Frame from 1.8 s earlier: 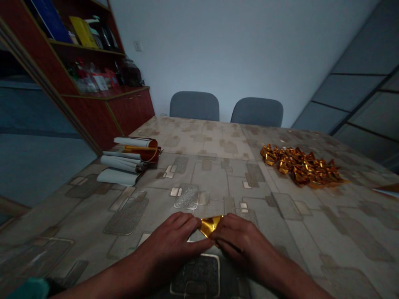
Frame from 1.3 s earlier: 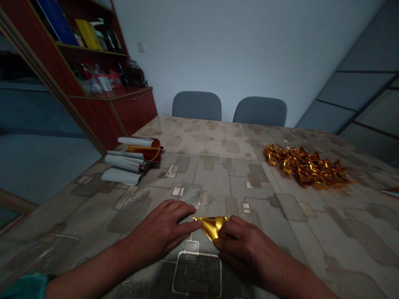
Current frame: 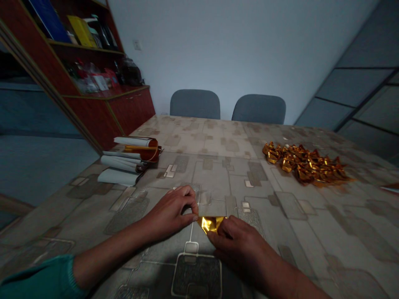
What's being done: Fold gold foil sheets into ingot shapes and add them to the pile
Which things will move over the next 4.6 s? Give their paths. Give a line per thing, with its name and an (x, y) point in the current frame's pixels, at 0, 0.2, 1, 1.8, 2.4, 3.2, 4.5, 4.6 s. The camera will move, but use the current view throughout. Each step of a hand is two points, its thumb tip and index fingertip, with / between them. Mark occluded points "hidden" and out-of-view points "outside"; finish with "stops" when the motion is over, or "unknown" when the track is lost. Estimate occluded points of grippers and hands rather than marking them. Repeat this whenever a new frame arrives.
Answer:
folded gold foil sheet: (211, 224) (212, 223) (215, 226) (220, 232) (218, 235) (217, 195) (228, 210) (229, 211)
left hand: (194, 214)/(196, 216) (197, 210)/(199, 214) (208, 236)/(207, 235) (206, 230)/(217, 217) (209, 232)/(220, 210) (203, 200)/(198, 197) (221, 224)/(216, 229) (220, 225)/(215, 231)
right hand: (220, 241)/(213, 244) (217, 240)/(208, 238) (221, 259)/(218, 261) (234, 228)/(231, 227) (219, 222)/(216, 219) (249, 192)/(251, 189) (217, 222)/(215, 226) (217, 222)/(217, 224)

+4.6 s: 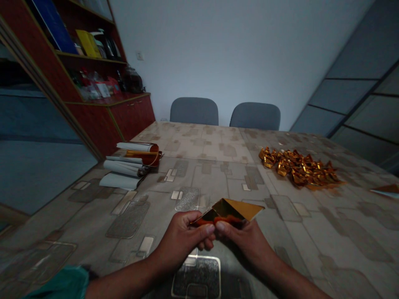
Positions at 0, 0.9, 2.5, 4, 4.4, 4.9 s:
folded gold foil sheet: (226, 213) (226, 211) (216, 237) (218, 231) stops
left hand: (218, 226)/(213, 232) (210, 219)/(210, 215) (205, 246)/(208, 252) (210, 242)/(220, 241) (207, 244)/(223, 238) (205, 248)/(223, 239)
right hand: (216, 222)/(215, 225) (219, 223)/(216, 215) (228, 246)/(224, 250) (225, 222)/(228, 230) stops

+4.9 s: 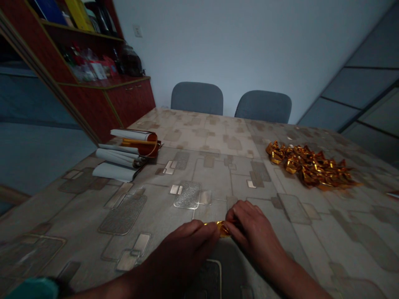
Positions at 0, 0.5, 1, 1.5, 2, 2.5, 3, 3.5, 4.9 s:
left hand: (206, 247)/(225, 239) (202, 247)/(225, 235) (202, 247)/(223, 235) (210, 242)/(222, 232) (198, 238)/(217, 232) (189, 240)/(209, 231) (215, 257)/(225, 226) (203, 263)/(221, 233) (217, 225)/(216, 231)
right hand: (227, 222)/(231, 227) (225, 223)/(225, 228) (224, 226)/(223, 223) (231, 240)/(226, 236) (234, 256)/(223, 236) (235, 264)/(224, 237) (223, 248)/(218, 220) (234, 269)/(224, 236) (222, 224)/(222, 225)

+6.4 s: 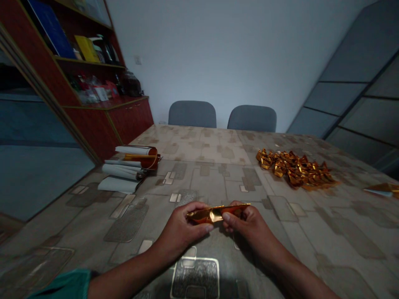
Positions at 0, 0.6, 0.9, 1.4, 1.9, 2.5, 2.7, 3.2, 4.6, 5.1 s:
folded gold foil sheet: (216, 213) (216, 210) (217, 209) (219, 208) (222, 213) (210, 212) (210, 213) (211, 218) (207, 218) (208, 216)
left hand: (213, 226)/(210, 215) (214, 216)/(207, 216) (214, 214)/(211, 214) (214, 213)/(214, 213) (213, 213)/(218, 216) (214, 212)/(211, 211) (213, 210)/(209, 208) (215, 218)/(211, 217) (219, 224)/(214, 224) (212, 214)/(206, 213)
right hand: (222, 213)/(224, 220) (218, 213)/(220, 218) (222, 210)/(225, 215) (225, 208)/(228, 214) (228, 211)/(227, 215) (224, 211)/(220, 198) (220, 223)/(216, 213) (221, 224)/(220, 229) (224, 239)/(213, 233) (224, 236)/(213, 229)

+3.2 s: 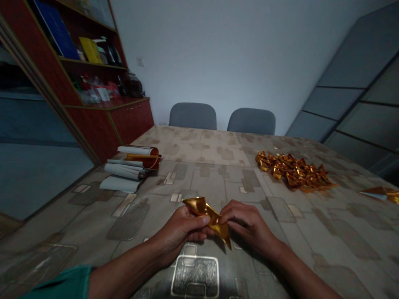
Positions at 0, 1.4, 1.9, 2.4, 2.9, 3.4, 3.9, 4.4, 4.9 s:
left hand: (215, 218)/(211, 217) (219, 223)/(214, 223) (212, 214)/(206, 213) (213, 216)/(207, 217) (216, 223)/(214, 224) (219, 227)/(217, 224) (220, 225)/(217, 222) (218, 224)/(216, 220) (220, 227)/(216, 224)
right hand: (221, 223)/(220, 228) (224, 237)/(213, 231) (224, 234)/(213, 228) (224, 235)/(213, 230) (222, 246)/(212, 240) (215, 231)/(217, 237) (215, 223)/(220, 232) (220, 223)/(223, 233) (211, 231)/(218, 237)

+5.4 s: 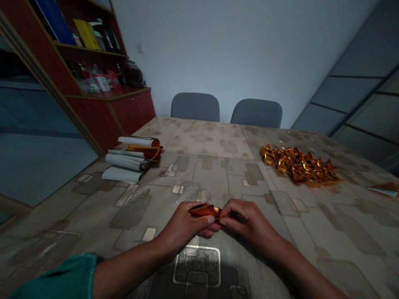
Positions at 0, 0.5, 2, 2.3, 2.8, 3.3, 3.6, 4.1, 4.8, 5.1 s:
left hand: (222, 218)/(218, 215) (222, 217)/(216, 215) (220, 215)/(216, 215) (221, 216)/(215, 216) (220, 217)/(217, 218) (218, 212)/(214, 214) (219, 215)/(216, 216) (221, 216)/(216, 219) (220, 214)/(207, 205) (221, 217)/(215, 212)
right hand: (218, 219)/(222, 225) (220, 221)/(222, 224) (219, 219)/(223, 212) (219, 217)/(224, 220) (220, 214)/(223, 214) (223, 214)/(224, 210) (220, 213)/(226, 216) (216, 217)/(221, 220) (216, 212)/(225, 215) (230, 203)/(225, 199)

